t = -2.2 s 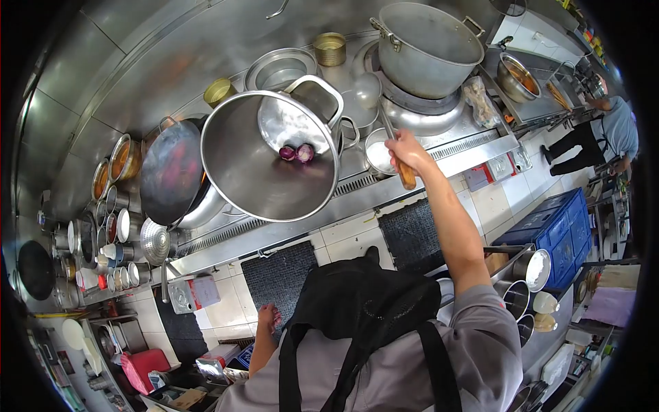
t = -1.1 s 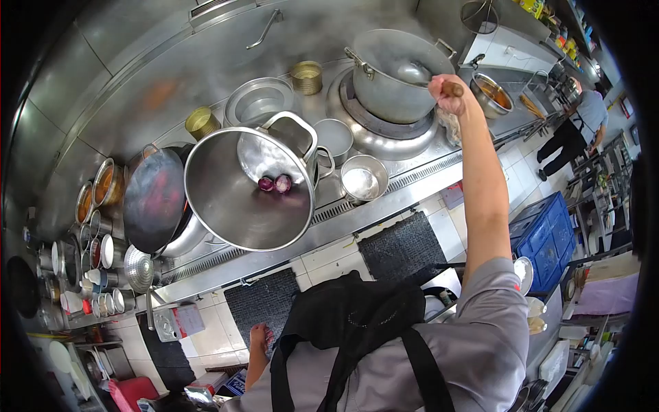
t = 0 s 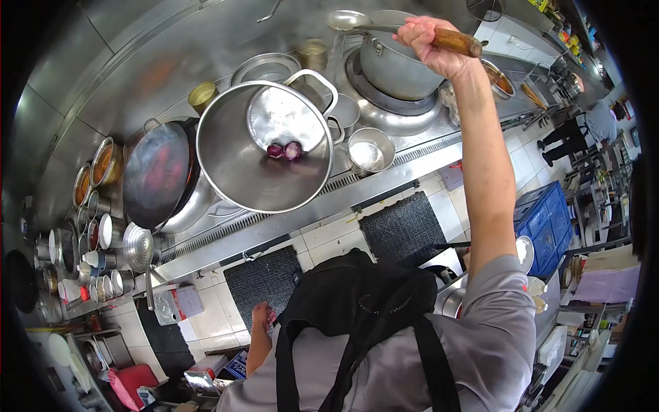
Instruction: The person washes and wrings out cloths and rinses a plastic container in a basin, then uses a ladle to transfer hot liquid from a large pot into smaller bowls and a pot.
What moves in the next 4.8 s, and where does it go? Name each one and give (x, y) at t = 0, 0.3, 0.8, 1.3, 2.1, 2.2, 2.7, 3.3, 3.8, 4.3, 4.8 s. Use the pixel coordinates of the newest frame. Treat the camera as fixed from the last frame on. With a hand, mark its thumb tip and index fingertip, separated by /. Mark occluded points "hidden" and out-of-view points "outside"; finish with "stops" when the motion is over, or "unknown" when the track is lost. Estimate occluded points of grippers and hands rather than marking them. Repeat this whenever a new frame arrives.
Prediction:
steel ladle with wooden handle: (394, 30) (382, 69) (376, 118) (408, 79) (439, 51) (439, 48) (415, 25) (389, 65) (379, 121) (407, 93) (438, 63)
left hand: (268, 301)/(268, 304) (267, 305)/(267, 309) (264, 300)/(265, 304) (264, 293)/(264, 296) (275, 290)/(276, 293) (273, 291)/(274, 294) (271, 295)/(271, 298) (268, 302)/(269, 306) (269, 301)/(269, 304) (270, 289)/(270, 294) (275, 290)/(276, 294)
right hand: (411, 17)/(419, 26) (395, 64)/(403, 74) (377, 137)/(377, 138) (413, 121)/(422, 104) (455, 44)/(456, 47) (458, 39)/(459, 43) (436, 14)/(442, 20) (401, 58)/(406, 66) (378, 135)/(378, 138) (418, 140)/(424, 120) (435, 70)/(437, 75)

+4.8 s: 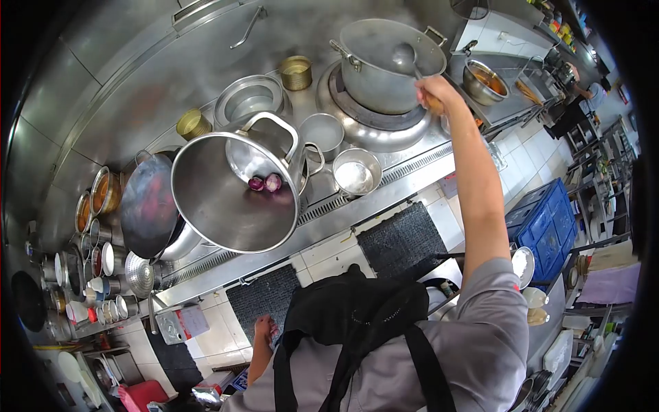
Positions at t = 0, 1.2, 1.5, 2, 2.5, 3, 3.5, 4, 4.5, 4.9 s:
steel ladle with wooden handle: (418, 76) (413, 156) (394, 198) (394, 209) (418, 91) (406, 67) (432, 93) (407, 190) (401, 209) (421, 102)
left hand: (270, 315)/(270, 318) (256, 316)/(257, 320) (254, 319)/(255, 323) (258, 309)/(259, 313) (262, 309)/(263, 312) (270, 320)/(270, 324) (263, 310)/(264, 314) (261, 313)/(260, 317) (264, 307)/(265, 309) (265, 303)/(266, 307)
right hand: (415, 84)/(417, 89) (441, 161)/(434, 170) (410, 212)/(412, 218) (402, 247)/(407, 231) (417, 115)/(427, 104) (421, 58)/(430, 62) (462, 89)/(449, 99) (423, 202)/(422, 210) (409, 245)/(414, 225) (419, 140)/(429, 124)

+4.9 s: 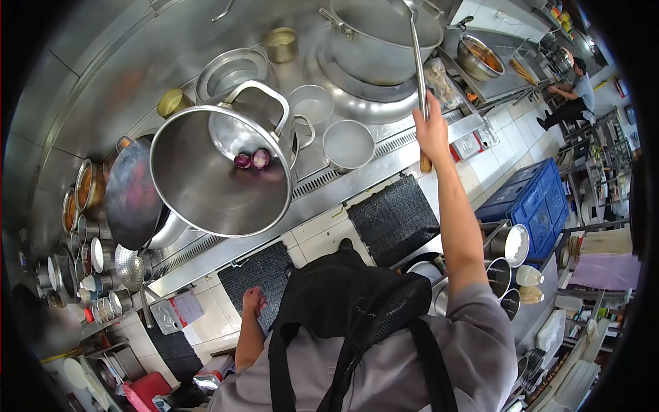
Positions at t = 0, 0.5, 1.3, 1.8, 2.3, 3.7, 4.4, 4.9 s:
steel ladle with wooden handle: (420, 72) (406, 40) (453, 76) (415, 176) (402, 179) (438, 27) (430, 134) (393, 182)
left hand: (259, 285)/(259, 290) (266, 299)/(267, 302) (267, 273)/(268, 277) (262, 276)/(262, 281) (266, 268)/(266, 272) (278, 255)/(276, 254) (271, 264)/(269, 261) (275, 261)/(273, 259)
right hand: (418, 111)/(428, 95) (411, 35)/(419, 39) (477, 81)/(467, 87) (425, 190)/(425, 191) (410, 224)/(416, 201) (457, 21)/(465, 28) (457, 142)/(444, 150) (398, 210)/(398, 202)

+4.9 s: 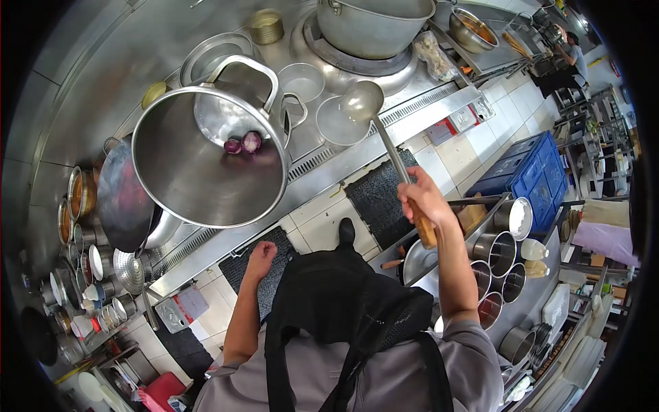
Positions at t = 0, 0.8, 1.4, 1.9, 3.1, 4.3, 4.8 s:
steel ladle with wooden handle: (394, 157) (391, 152) (403, 149) (404, 149) (406, 144) (401, 147) (409, 150)
left hand: (275, 248)/(272, 246) (315, 210)/(311, 206) stops
right hand: (403, 186)/(401, 177) (403, 177)/(403, 164) (421, 170)/(413, 165) (426, 183)/(423, 160) (428, 176)/(419, 161) (421, 165)/(413, 163) (431, 186)/(424, 167)

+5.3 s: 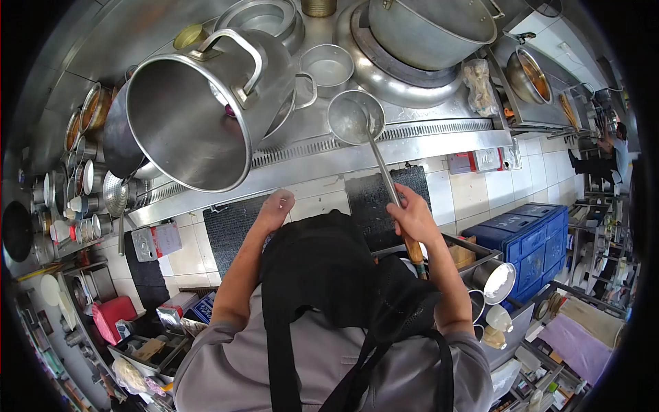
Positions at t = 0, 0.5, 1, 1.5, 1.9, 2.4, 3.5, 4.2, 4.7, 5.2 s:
steel ladle with wooden handle: (385, 175) (382, 130) (355, 86) (357, 88) (377, 91) (363, 94) (360, 89) (337, 92) (358, 99) (332, 102)
left hand: (293, 200)/(290, 196) (288, 199)/(286, 195) (270, 208)/(268, 206) (278, 205)/(276, 203) (285, 205)/(282, 205) (283, 203)/(280, 203) (274, 206)/(272, 205) (272, 211)/(270, 210) (268, 212)/(266, 211) (160, 171)/(169, 166)
right hand: (392, 210)/(395, 191) (400, 188)/(405, 164) (364, 105)/(367, 107) (371, 97)/(372, 101) (383, 111)/(381, 103) (379, 128)/(381, 107) (376, 116)/(377, 104) (351, 106)/(352, 108) (377, 137)/(381, 114) (350, 148)/(353, 124)

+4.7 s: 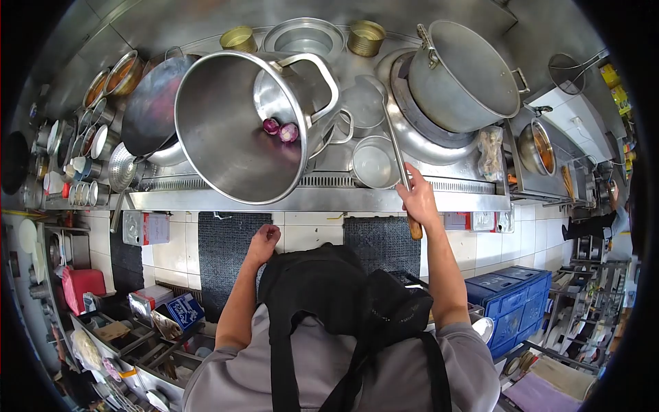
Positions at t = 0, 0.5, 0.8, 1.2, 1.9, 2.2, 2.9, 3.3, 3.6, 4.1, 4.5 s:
steel ladle with wooden handle: (397, 151) (368, 148) (335, 152) hidden hidden hidden (331, 155) stops
small steel bowl: (361, 106) (361, 106) (361, 106) (361, 106) (361, 106) (361, 106) (361, 106) (362, 105) (362, 105) (382, 94) (400, 109)
left hand: (278, 232)/(275, 231) (193, 165)/(201, 163) (210, 177)/(204, 172) (215, 193)/(208, 182) (232, 209)/(238, 210) (244, 198)/(246, 199) (345, 206)/(340, 210) (347, 121)/(336, 120) (338, 118)/(332, 117) (361, 104)/(355, 102) (377, 122)/(369, 121)
right hand: (400, 188)/(407, 167) (373, 192)/(380, 170) (342, 184)/(348, 162) (332, 190)/(338, 172) (344, 223)/(354, 211) (392, 248)/(400, 243) (383, 122)/(384, 123) (382, 117)/(385, 113) (382, 115)/(385, 112) (402, 105)/(405, 103) (422, 123)/(424, 118)

